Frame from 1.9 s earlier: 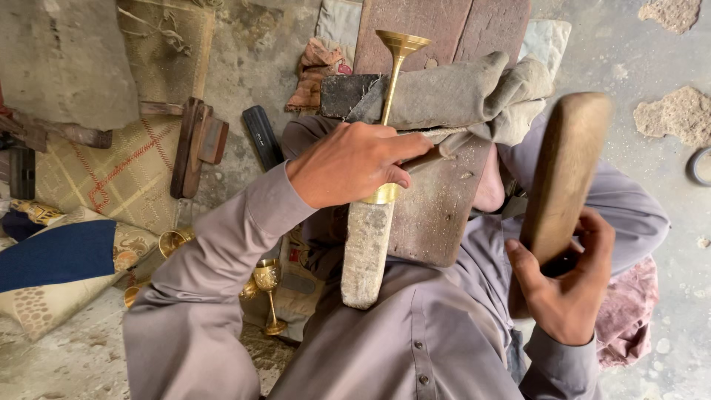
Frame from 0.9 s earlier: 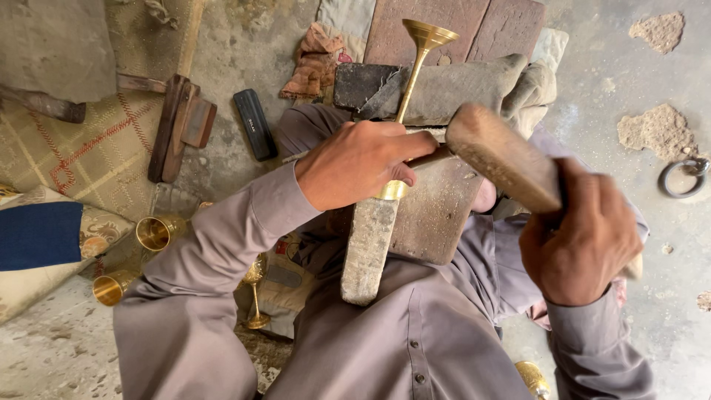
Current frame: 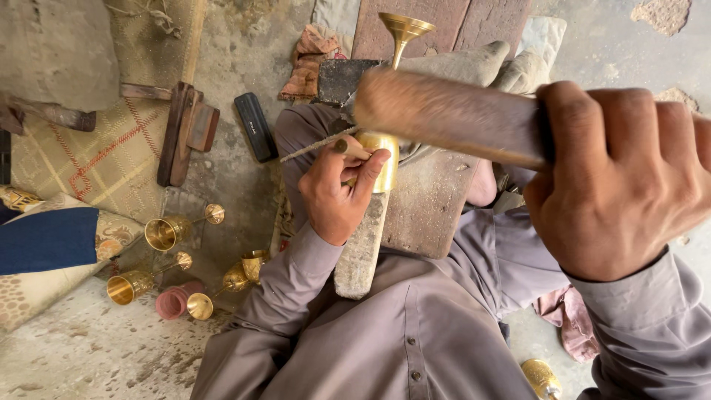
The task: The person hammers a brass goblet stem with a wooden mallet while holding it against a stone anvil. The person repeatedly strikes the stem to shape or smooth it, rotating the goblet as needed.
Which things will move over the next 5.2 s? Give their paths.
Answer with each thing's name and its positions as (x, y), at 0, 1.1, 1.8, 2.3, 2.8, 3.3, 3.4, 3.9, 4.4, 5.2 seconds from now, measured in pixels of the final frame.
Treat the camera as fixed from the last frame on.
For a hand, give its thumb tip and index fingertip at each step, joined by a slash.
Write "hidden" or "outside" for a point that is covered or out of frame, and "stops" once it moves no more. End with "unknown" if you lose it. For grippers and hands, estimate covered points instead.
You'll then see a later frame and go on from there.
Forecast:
wooden mallet bar: (522, 131) (573, 125) (552, 200) (486, 248) (531, 240) (547, 212) (562, 206) (579, 224) (586, 182) (568, 146)
small metal chisel: (353, 151) (415, 131) (458, 168) (453, 209) (442, 160) (444, 164) (446, 164) (443, 162) (439, 151) (365, 124)
left hand: (383, 153)/(366, 154) (425, 152)/(412, 123) (436, 171)/(455, 160) (431, 195)/(438, 193) (430, 187)/(458, 147) (419, 172)/(450, 150) (422, 175)/(449, 150) (427, 173)/(449, 149) (421, 153)/(446, 138) (383, 149)/(367, 130)
right hand: (577, 136)/(571, 109) (594, 133)/(606, 102) (516, 226)/(542, 214) (479, 256)/(506, 238) (502, 247)/(541, 236) (538, 226)/(568, 210) (529, 230)/(560, 202) (517, 237)/(561, 221) (527, 216)/(569, 189) (575, 175)/(595, 143)

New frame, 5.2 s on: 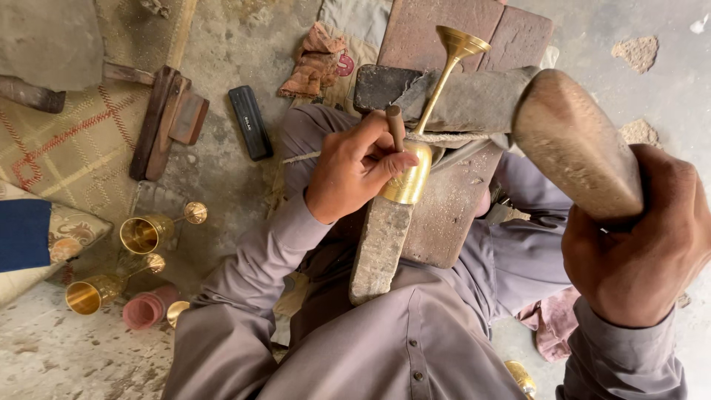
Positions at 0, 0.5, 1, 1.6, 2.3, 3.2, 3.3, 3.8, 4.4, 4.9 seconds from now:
wooden mallet bar: (600, 172) (550, 130) (578, 192) (577, 185) (443, 95) (590, 262) (520, 238) (547, 197) (557, 114) (591, 45)
small metal chisel: (397, 131) (409, 141) (451, 160) (369, 125) (378, 149) (455, 190) (451, 199) (440, 164) (402, 124) (392, 107)
left hand: (415, 159)/(395, 137) (423, 165)/(408, 138) (444, 175)/(463, 147) (393, 138)/(374, 126) (397, 157)/(384, 153) (433, 176)/(481, 184) (438, 184)/(464, 187) (424, 169)/(450, 161) (417, 146)/(402, 132) (418, 124)/(393, 118)
right hand: (601, 199)/(630, 173) (592, 150)/(580, 114) (589, 197)/(611, 174) (572, 204)/(604, 184) (492, 86)/(496, 63) (515, 239)/(543, 237) (518, 237)/(545, 235) (559, 200)/(581, 185) (586, 116)/(590, 100) (650, 96)/(639, 16)

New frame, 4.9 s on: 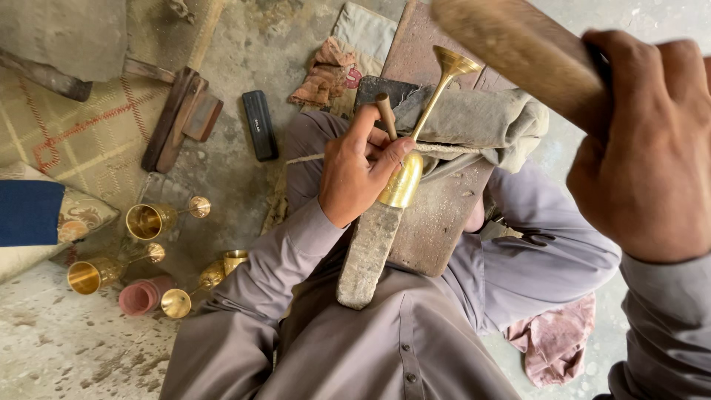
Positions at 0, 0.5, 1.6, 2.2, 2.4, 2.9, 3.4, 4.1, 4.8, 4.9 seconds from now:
wooden mallet bar: (567, 78) (523, 74) (551, 90) (561, 100) (557, 102) (591, 147) (581, 187) (587, 153) (594, 172) (565, 186)
small metal chisel: (388, 120) (386, 123) (400, 126) (405, 130) (413, 129) (435, 136) (427, 108) (459, 141) (457, 152) (463, 158)
left hand: (411, 138)/(388, 131) (411, 142)/(388, 132) (421, 152)/(396, 135) (428, 152)/(402, 136) (430, 153)/(408, 136) (443, 161)/(430, 129) (428, 140)/(418, 118) (452, 167)/(467, 130) (449, 167)/(468, 142) (450, 174)/(490, 146)
right hand: (619, 127)/(606, 54) (537, 74)/(519, 37) (572, 91)/(571, 63) (584, 94)/(593, 71) (581, 110)/(587, 69) (582, 145)/(586, 106) (591, 212)/(607, 168) (566, 198)/(580, 152) (567, 225)/(587, 186) (559, 216)/(588, 191)

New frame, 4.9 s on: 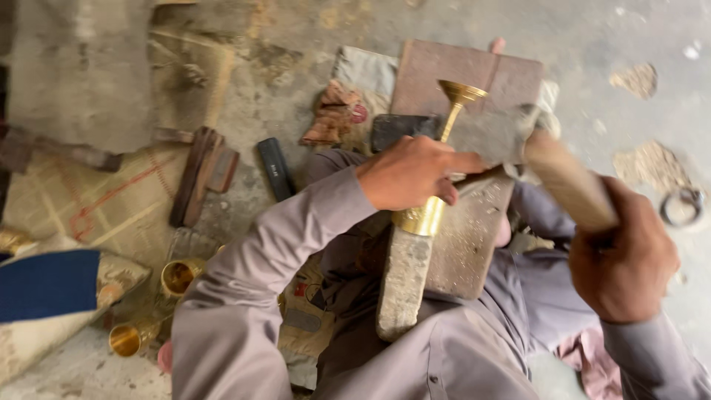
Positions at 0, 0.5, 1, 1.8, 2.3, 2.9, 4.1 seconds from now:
wooden mallet bar: (578, 194) (620, 175) (610, 145) (530, 124) (565, 127) (497, 101) (552, 171)
small metal chisel: (472, 180) (467, 177) (453, 171) (419, 159) (410, 156) (413, 159) (443, 165)
left hand: (462, 197)/(496, 165) (459, 192)/(483, 167) (448, 191)/(456, 165) (433, 183)/(417, 161) (430, 177)/(411, 169) (434, 178)/(412, 174) (451, 196)/(437, 168)
right hand: (578, 224)/(602, 197) (572, 214)/(607, 172) (591, 194)/(595, 150) (560, 138)/(548, 101) (601, 147)/(603, 127) (530, 120)/(527, 102) (546, 200)/(570, 177)

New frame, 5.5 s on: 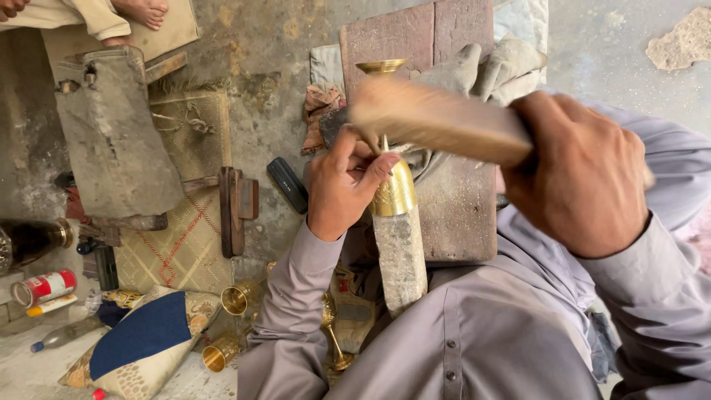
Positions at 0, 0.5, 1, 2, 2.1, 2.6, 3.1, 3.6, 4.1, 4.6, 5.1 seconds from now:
wooden mallet bar: (494, 136) (506, 96) (528, 163) (535, 125) (512, 127) (469, 106) (439, 100) (522, 56) (468, 79) (493, 55) (475, 72)
small metal chisel: (372, 142) (389, 144) (436, 159) (427, 151) (416, 147) (345, 149) (369, 154) (388, 141) stops
left hand: (395, 155)/(372, 145) (409, 157)/(387, 152) (430, 180)/(436, 149) (422, 175)/(419, 145) (417, 174)/(409, 145) (368, 162)/(355, 155) (384, 167)/(372, 155) (402, 162)/(399, 135) (404, 170)/(397, 148) stops
right hand: (514, 144)/(524, 111) (514, 99)/(525, 81) (526, 186)/(538, 164) (525, 175)/(537, 147) (522, 146)/(530, 120) (487, 120)/(491, 85) (468, 98)/(461, 72) (523, 123)/(547, 67) (499, 105)/(484, 76) (482, 103)/(470, 76) (489, 107)/(481, 92)

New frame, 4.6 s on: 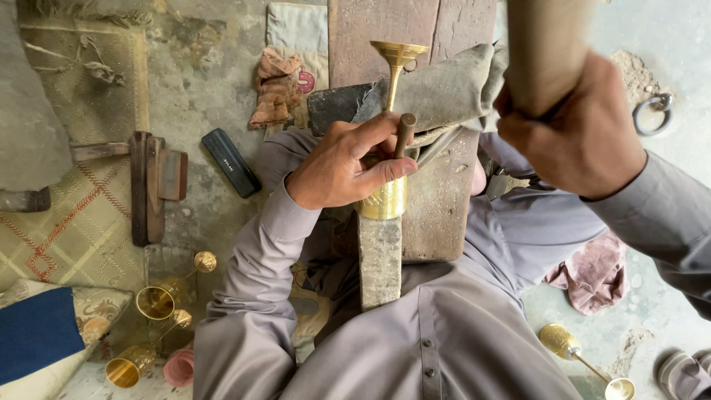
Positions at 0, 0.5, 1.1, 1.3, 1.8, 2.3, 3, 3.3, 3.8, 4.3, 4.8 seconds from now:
wooden mallet bar: (547, 56) (506, 68) (516, 57) (522, 53) (498, 82) (495, 97) (532, 115) (580, 98) (461, 217) (507, 165) (603, 91)
small metal chisel: (403, 138) (401, 138) (398, 136) (396, 137) (389, 136) (387, 140) (412, 158) (370, 163) (298, 134) (377, 149) (423, 156)
long-stemmed brass goblet: (389, 120) (389, 120) (389, 120) (389, 120) (389, 120) (389, 120) (389, 120) (389, 120) (382, 134) stops
left hand: (412, 170)/(407, 144) (412, 169)/(402, 145) (408, 171)/(404, 145) (408, 168)/(403, 145) (405, 164)/(403, 140) (402, 165)/(403, 143) (420, 182)/(410, 157) (395, 176)/(388, 168) (327, 146)/(304, 127) (395, 169)/(396, 136) (429, 178)/(430, 139)
right hand: (517, 107)/(515, 74) (513, 110)/(509, 92) (510, 113)/(505, 84) (530, 107)/(526, 74) (526, 97)/(513, 63) (540, 107)/(523, 71) (533, 148)/(563, 124) (517, 163)/(556, 142) (474, 195)/(488, 176) (516, 182)/(538, 159) (530, 152)/(544, 127)

